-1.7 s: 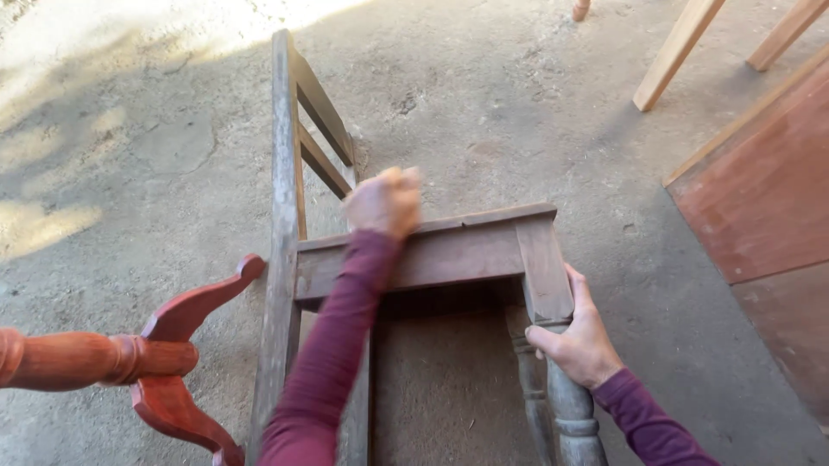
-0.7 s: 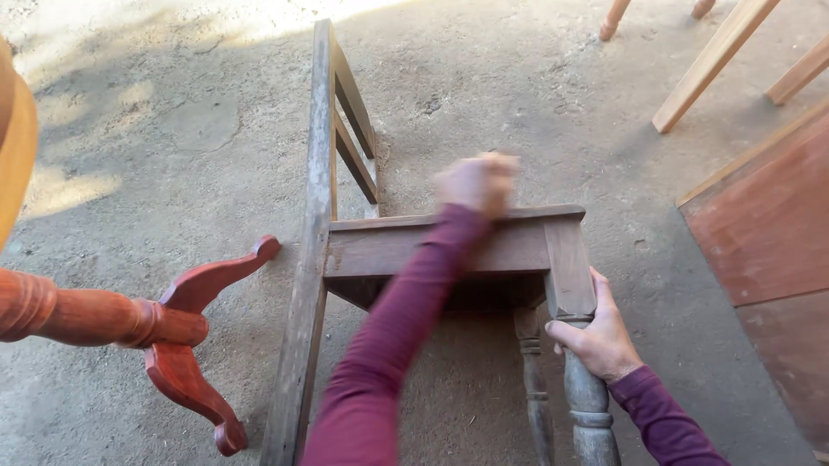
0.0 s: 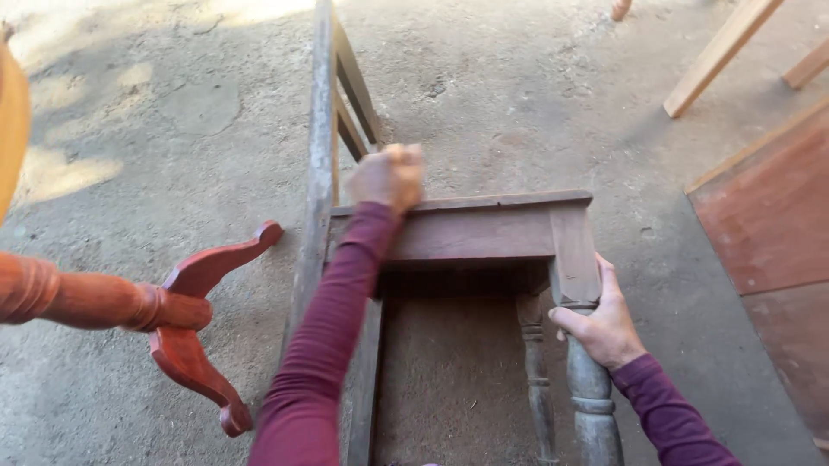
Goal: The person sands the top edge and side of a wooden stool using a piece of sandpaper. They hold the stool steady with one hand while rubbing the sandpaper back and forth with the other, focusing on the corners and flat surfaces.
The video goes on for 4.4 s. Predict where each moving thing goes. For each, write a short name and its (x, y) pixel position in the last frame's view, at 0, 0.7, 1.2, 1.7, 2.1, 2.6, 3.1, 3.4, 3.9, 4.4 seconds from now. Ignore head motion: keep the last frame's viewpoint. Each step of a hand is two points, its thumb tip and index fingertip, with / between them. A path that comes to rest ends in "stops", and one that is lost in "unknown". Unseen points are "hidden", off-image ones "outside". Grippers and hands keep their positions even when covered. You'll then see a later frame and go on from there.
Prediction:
piece of sandpaper: (404, 186) (395, 200) (443, 184) (527, 179) (485, 178) (405, 189) (374, 191) (530, 174) (464, 187) (548, 222)
left hand: (414, 143)/(405, 168) (402, 148)/(392, 174) (457, 145)/(445, 167) (544, 144)/(529, 164) (502, 140)/(489, 162) (415, 146)/(403, 173) (376, 153)/(362, 171) (552, 136)/(530, 156) (475, 140)/(448, 164) (543, 216)/(541, 199)
right hand: (554, 311)/(584, 251) (552, 311)/(580, 249) (554, 311)/(582, 250) (557, 314)/(584, 249) (553, 310)/(579, 249) (553, 313)/(583, 251) (554, 313)/(583, 250) (550, 310)/(580, 247) (547, 316)/(567, 269) outside/(554, 449)

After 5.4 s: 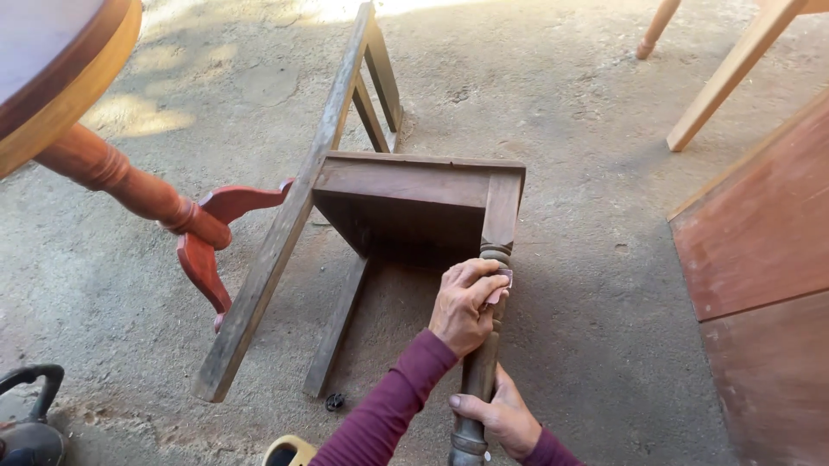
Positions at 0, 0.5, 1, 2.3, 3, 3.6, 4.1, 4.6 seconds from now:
weathered wooden chair: (399, 207) (392, 205) (395, 206) (398, 207) (399, 205) (400, 209) (400, 203) (431, 194)
piece of sandpaper: (499, 285) (485, 354) (487, 354) (484, 252) (484, 248) (474, 263) (500, 238) (356, 221)
left hand: (503, 291)/(504, 278) (482, 377)/(482, 337) (487, 400)/(476, 344) (479, 265)/(483, 241) (483, 261)/(486, 242) (477, 270)/(485, 257) (509, 240)/(506, 215) (360, 231)/(364, 214)
right hand: (455, 396)/(463, 362) (525, 307)/(489, 286) (525, 313)/(499, 290) (481, 287)/(523, 229) (483, 285)/(520, 226) (486, 287)/(499, 256) (465, 376)/(458, 347) (560, 338)/(554, 320)

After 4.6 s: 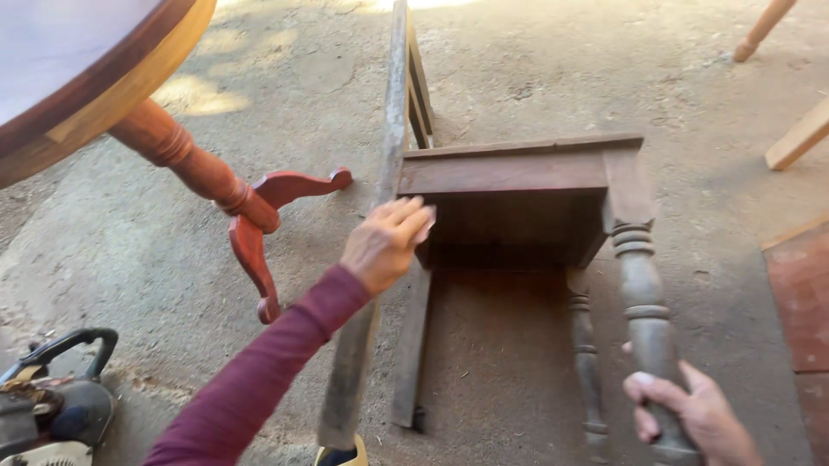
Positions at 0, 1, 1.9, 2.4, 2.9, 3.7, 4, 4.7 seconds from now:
weathered wooden chair: (499, 197) hidden (505, 180) (470, 192) (470, 188) (491, 189) (500, 183) (506, 179)
piece of sandpaper: (425, 223) (415, 225) (420, 188) (403, 156) (389, 230) (391, 261) (398, 170) (395, 218)
left hand: (428, 234)/(433, 216) (412, 237)/(410, 242) (438, 207)/(437, 194) (433, 172)/(432, 166) (412, 244)/(408, 257) (409, 274)/(413, 271) (424, 181)/(422, 185) (409, 223)/(413, 222)

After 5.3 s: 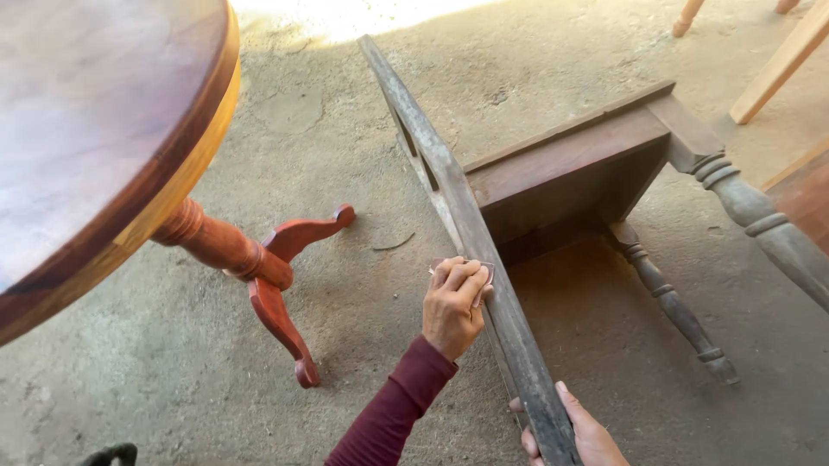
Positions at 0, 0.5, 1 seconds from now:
piece of sandpaper: (471, 273) (444, 235) (433, 185)
left hand: (474, 273)/(481, 274) (459, 233)/(466, 238) (449, 183)/(451, 188)

